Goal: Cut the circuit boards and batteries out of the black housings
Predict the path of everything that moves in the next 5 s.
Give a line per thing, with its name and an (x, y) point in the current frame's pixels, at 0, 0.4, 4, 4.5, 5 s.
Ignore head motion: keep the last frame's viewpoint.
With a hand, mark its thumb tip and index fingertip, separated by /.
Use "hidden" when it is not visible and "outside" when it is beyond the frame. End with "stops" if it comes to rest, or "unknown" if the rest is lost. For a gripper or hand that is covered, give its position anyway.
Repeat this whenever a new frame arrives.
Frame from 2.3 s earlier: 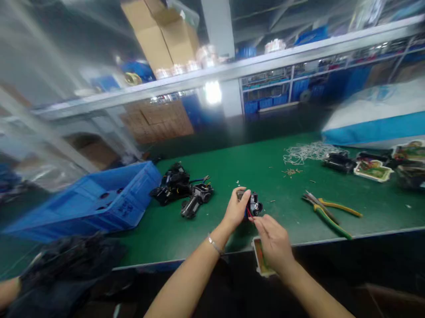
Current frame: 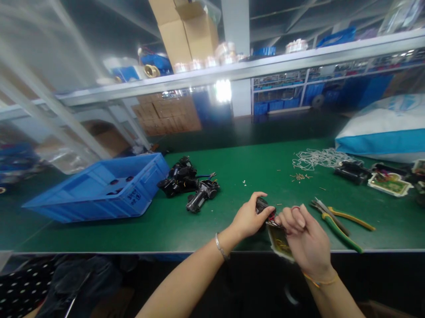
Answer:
circuit board in white tray: (282, 242) (267, 247) hidden hidden hidden
black plastic housing: hidden hidden outside outside (397, 201)
circuit board in white tray: hidden hidden hidden outside (357, 190)
left hand: (273, 209)/(266, 197) (269, 199)/(262, 193) unknown
right hand: (301, 207)/(301, 230) (277, 228)/(279, 251) outside outside unknown

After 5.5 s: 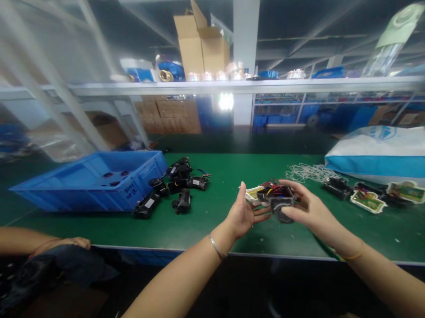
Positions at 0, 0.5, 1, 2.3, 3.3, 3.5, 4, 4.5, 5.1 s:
black plastic housing: (282, 202) (274, 217) (272, 223) (275, 224) (286, 220) (286, 222) (282, 222) stops
circuit board in white tray: (254, 194) (228, 185) (241, 186) (243, 187) (241, 215) stops
green and yellow cutting pliers: (329, 249) (329, 249) (329, 249) (329, 249) (329, 249) (329, 249) (315, 219) (318, 224) (319, 227)
slim metal knife: (322, 231) (322, 231) (322, 231) (322, 231) (322, 231) (322, 231) (315, 222) (308, 213) (315, 203)
left hand: (247, 186)/(263, 189) (230, 183)/(231, 182) (242, 185)/(244, 182) (245, 185)/(245, 183) (271, 235)/(275, 224) (267, 234)/(268, 227) (267, 235)/(267, 233) stops
right hand: (285, 207)/(282, 181) (277, 231)/(283, 200) (271, 236)/(284, 208) (281, 234)/(284, 214) (293, 234)/(292, 221) (294, 234)/(295, 219) (313, 230)/(326, 220) (315, 225)/(316, 219) (312, 212)/(319, 205)

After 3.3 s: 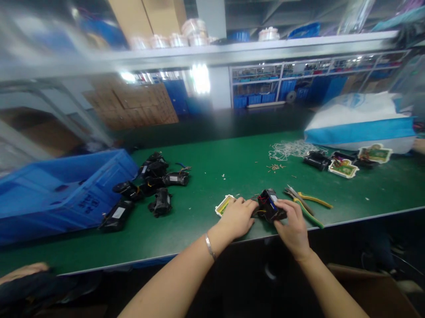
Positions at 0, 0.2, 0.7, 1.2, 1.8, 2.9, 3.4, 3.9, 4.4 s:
green and yellow cutting pliers: (303, 201) (303, 201) (300, 200) (302, 201) (303, 202) (265, 242) (264, 239) (264, 238) (266, 235)
slim metal knife: (306, 206) (306, 206) (299, 198) (292, 191) (297, 180) (301, 178) stops
left hand: (258, 221)/(261, 209) (254, 221)/(255, 212) (254, 222)/(254, 220) (251, 220)/(254, 219) (252, 220)/(254, 219) stops
right hand: (279, 215)/(277, 204) (280, 215)/(280, 201) (298, 206)/(309, 195) (299, 201)/(300, 195) (295, 189)/(301, 181) (267, 237)/(261, 241) (263, 235)/(260, 242) (261, 235)/(261, 245) (269, 234)/(261, 234)

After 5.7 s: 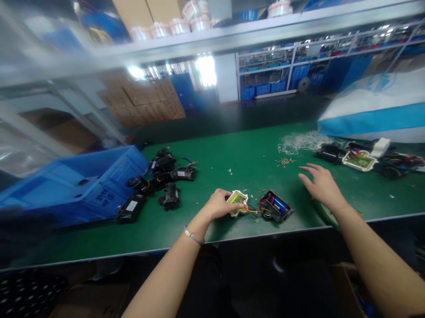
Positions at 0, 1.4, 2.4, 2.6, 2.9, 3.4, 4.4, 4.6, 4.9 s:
circuit board in white tray: (237, 202) (243, 192) (242, 189) (245, 186) (246, 185) (246, 186) (266, 195) (266, 198) (242, 187)
slim metal knife: hidden (257, 203) (258, 200) (258, 198) (258, 197) (264, 195) (292, 177) (291, 178) (297, 169)
left hand: (241, 208)/(234, 198) (245, 191)/(245, 189) (248, 193)/(242, 189) (248, 192)/(243, 190) (249, 190)/(244, 190) (248, 190)/(243, 189) (257, 199)/(263, 198) (256, 200)/(263, 199) (242, 193)/(240, 188)
right hand: (299, 178)/(302, 171) (259, 211)/(255, 200) (260, 206)/(254, 197) (260, 204)/(254, 196) (259, 203)/(253, 195) (261, 199)/(256, 190) (272, 187)/(267, 184) (266, 186)/(264, 189) (284, 173)/(283, 177)

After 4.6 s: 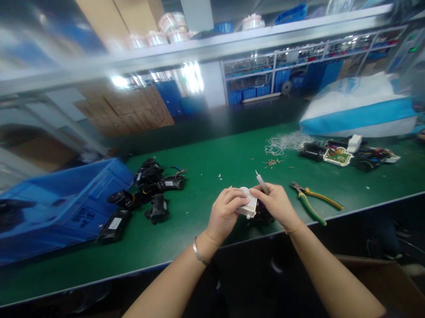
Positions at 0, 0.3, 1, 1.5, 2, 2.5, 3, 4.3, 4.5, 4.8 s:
black plastic housing: (264, 212) (264, 212) (259, 208) (259, 211) (254, 197) (240, 192) (185, 204) (195, 210) (201, 211) (193, 211)
circuit board in white tray: (246, 203) (227, 194) (219, 208) (213, 214) (213, 214) (225, 222) (222, 225) (234, 238) (228, 231) (219, 237)
slim metal knife: (262, 184) (278, 171) (267, 182) stops
left hand: (244, 204)/(250, 202) (231, 198)/(229, 193) (221, 204)/(218, 196) (256, 209)/(252, 208) (253, 205)/(252, 216) (235, 193)/(233, 176) (224, 196)/(217, 178) (222, 193)/(214, 182) (223, 190)/(217, 183) (213, 184)/(213, 182)
right hand: (252, 189)/(251, 192) (270, 175)/(270, 178) (261, 210)/(264, 190) (266, 207)/(263, 191) (264, 195)/(262, 181) (255, 188)/(254, 175) (237, 197)/(237, 183) (241, 195)/(243, 208) (244, 180)/(243, 191) (231, 193)/(235, 213)

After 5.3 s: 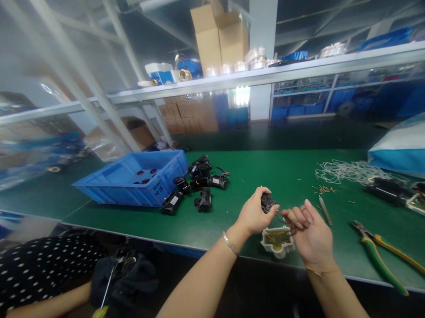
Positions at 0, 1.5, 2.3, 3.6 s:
black plastic housing: (268, 204) (259, 206) (264, 210) (220, 200)
circuit board in white tray: (278, 241) (321, 245) (319, 223) (307, 296)
left hand: (278, 209)/(272, 195) (263, 194)/(260, 186) (276, 203)/(270, 193) (240, 186)/(238, 185)
right hand: (306, 202)/(310, 224) (347, 199)/(346, 218) (277, 227)/(278, 219) (333, 256)/(335, 289)

